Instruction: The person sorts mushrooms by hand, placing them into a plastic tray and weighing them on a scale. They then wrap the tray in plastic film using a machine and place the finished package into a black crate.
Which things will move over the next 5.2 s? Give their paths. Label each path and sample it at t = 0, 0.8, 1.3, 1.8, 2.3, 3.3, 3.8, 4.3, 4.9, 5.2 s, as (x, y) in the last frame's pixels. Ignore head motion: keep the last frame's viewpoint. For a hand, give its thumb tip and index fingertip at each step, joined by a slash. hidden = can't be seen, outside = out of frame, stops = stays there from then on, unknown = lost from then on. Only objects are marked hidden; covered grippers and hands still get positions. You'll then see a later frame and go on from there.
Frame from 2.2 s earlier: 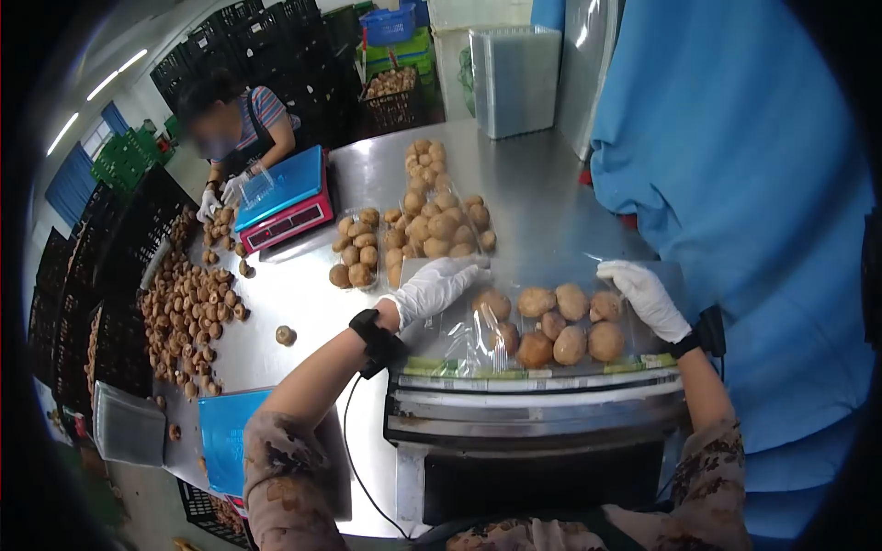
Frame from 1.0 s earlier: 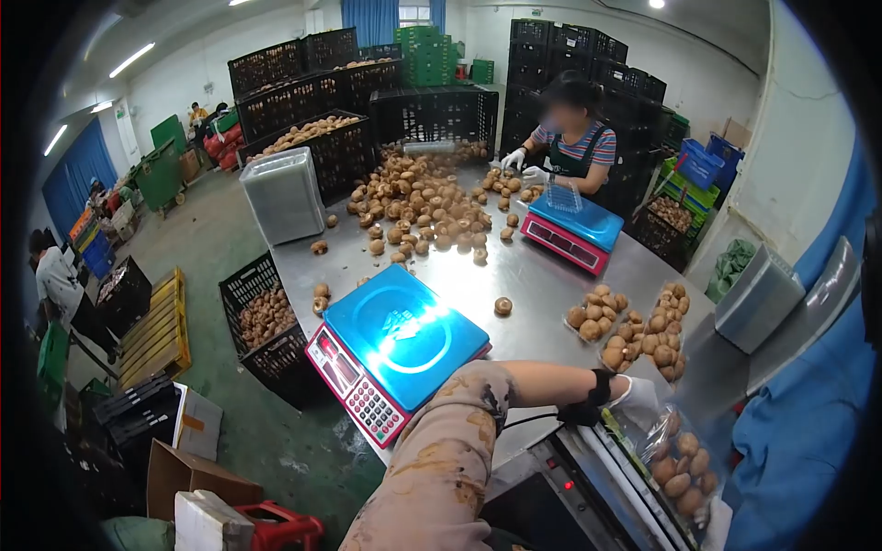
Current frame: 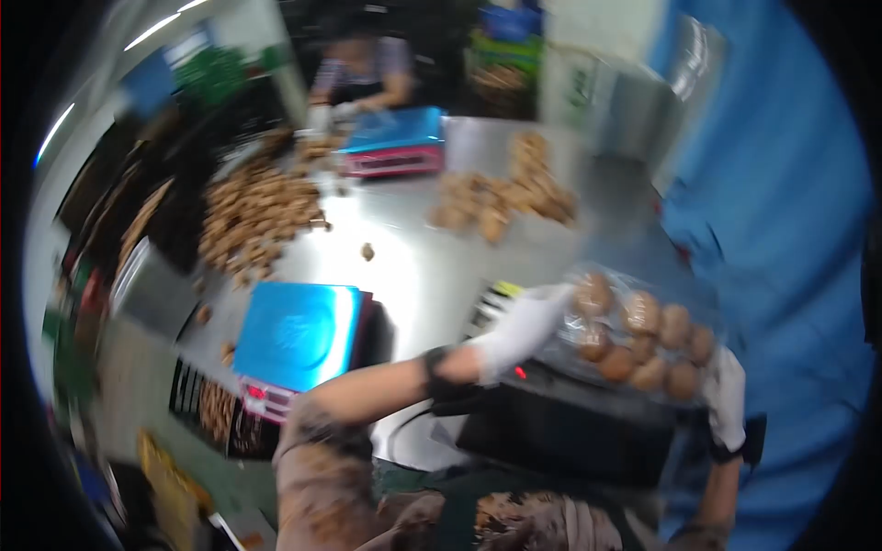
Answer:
clear plastic tray of mushrooms: (638, 337) (577, 415) (581, 447) (560, 474) (547, 509) outside outside outside hidden hidden
left hand: (570, 292)/(565, 310) (490, 360)/(491, 367) (542, 440)/(551, 443) (537, 452)/(559, 462) (505, 460)/(543, 464) outside (583, 548)/(573, 545) outside/(569, 548) (551, 420)/(560, 416) (444, 233)/(448, 241)
right hand: (706, 366)/(703, 353) (670, 424)/(664, 433) (613, 421)/(605, 421) (610, 414)/(593, 419) (638, 492)/(610, 494) outside outside outside outside (716, 507)/(711, 493)

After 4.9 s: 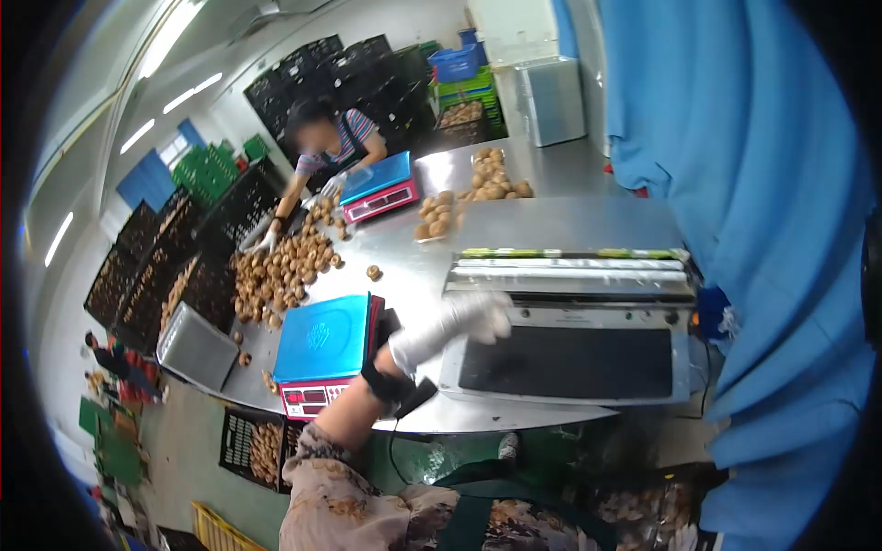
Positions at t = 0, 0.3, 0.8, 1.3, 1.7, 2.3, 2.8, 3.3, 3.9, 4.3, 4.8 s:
clear plastic tray of mushrooms: (436, 216) (436, 216) (433, 218) (418, 264) (412, 280) (404, 275) (427, 220) (551, 215) (562, 221) stops
light brown mushroom: hidden hidden hidden (411, 243) (405, 260) (396, 248) (432, 184) (583, 195) (591, 209) (590, 209) (595, 201)
left hand: (484, 301)/(503, 308) (423, 238)/(429, 245) (437, 243)/(441, 244) (413, 291)/(416, 289) (413, 312)/(412, 307) (404, 314)/(403, 300) (394, 262)/(405, 247) (498, 221)/(519, 214) (518, 219)/(508, 193) (525, 232)/(520, 207) (528, 232)/(521, 206)
right hand: (712, 528)/(706, 522) (725, 376)/(716, 368) (658, 291)/(650, 295) (642, 276)/(634, 283) (623, 274)/(618, 281) (611, 275)/(606, 281) (587, 250)/(582, 253) (615, 215)/(613, 209) (630, 219)/(623, 208) (604, 210)/(590, 202) (604, 210)/(599, 193)

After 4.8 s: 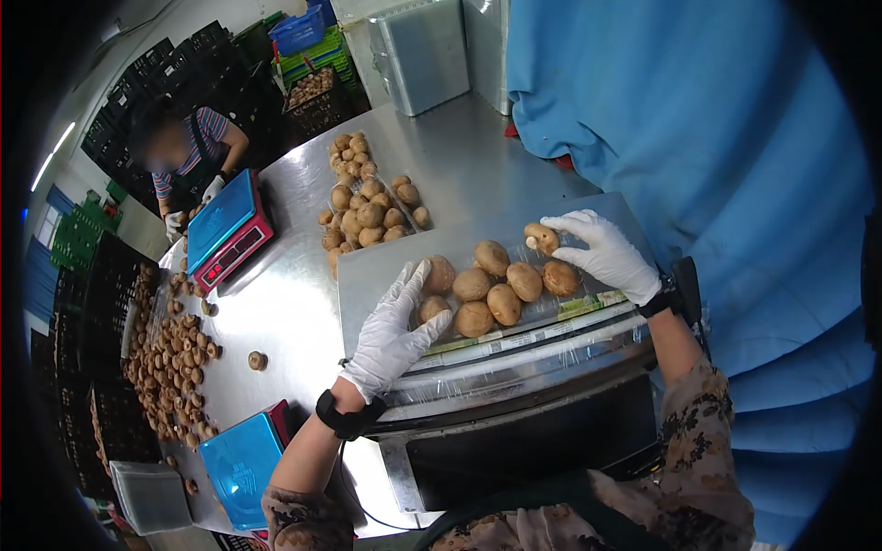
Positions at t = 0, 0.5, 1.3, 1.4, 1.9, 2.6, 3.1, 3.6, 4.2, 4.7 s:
light brown mushroom: (542, 238) (534, 250) (512, 281) (496, 312) (497, 347) (496, 359) (497, 362) (502, 360) (537, 241) (534, 252)
right hand: (559, 253)/(546, 223) (555, 260)/(543, 230) (529, 310)/(522, 258) (513, 346)/(506, 292) (511, 389)/(504, 337) (509, 396)/(501, 354) (510, 401)/(503, 356) (516, 395)/(504, 352) (550, 257)/(546, 228) (545, 257)/(541, 241)

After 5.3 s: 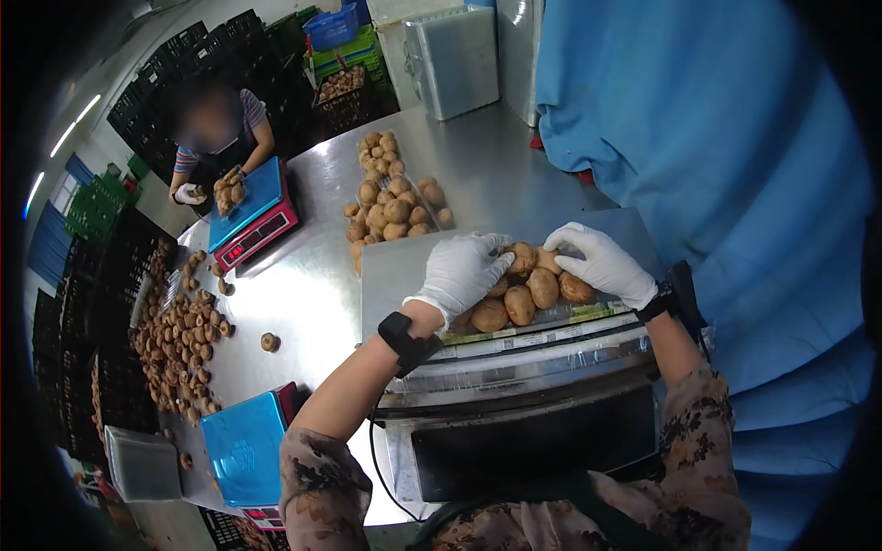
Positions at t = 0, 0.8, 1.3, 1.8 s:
clear plastic wrap film: hidden (537, 389) (517, 383) (495, 381)
left hand: (509, 257)/(504, 244) (441, 284)/(437, 267) (415, 377)/(406, 383) (294, 323)/(289, 361)
right hand: (560, 259)/(553, 249) (642, 285)/(642, 278) (629, 338)/(634, 350) (743, 311)/(742, 346)

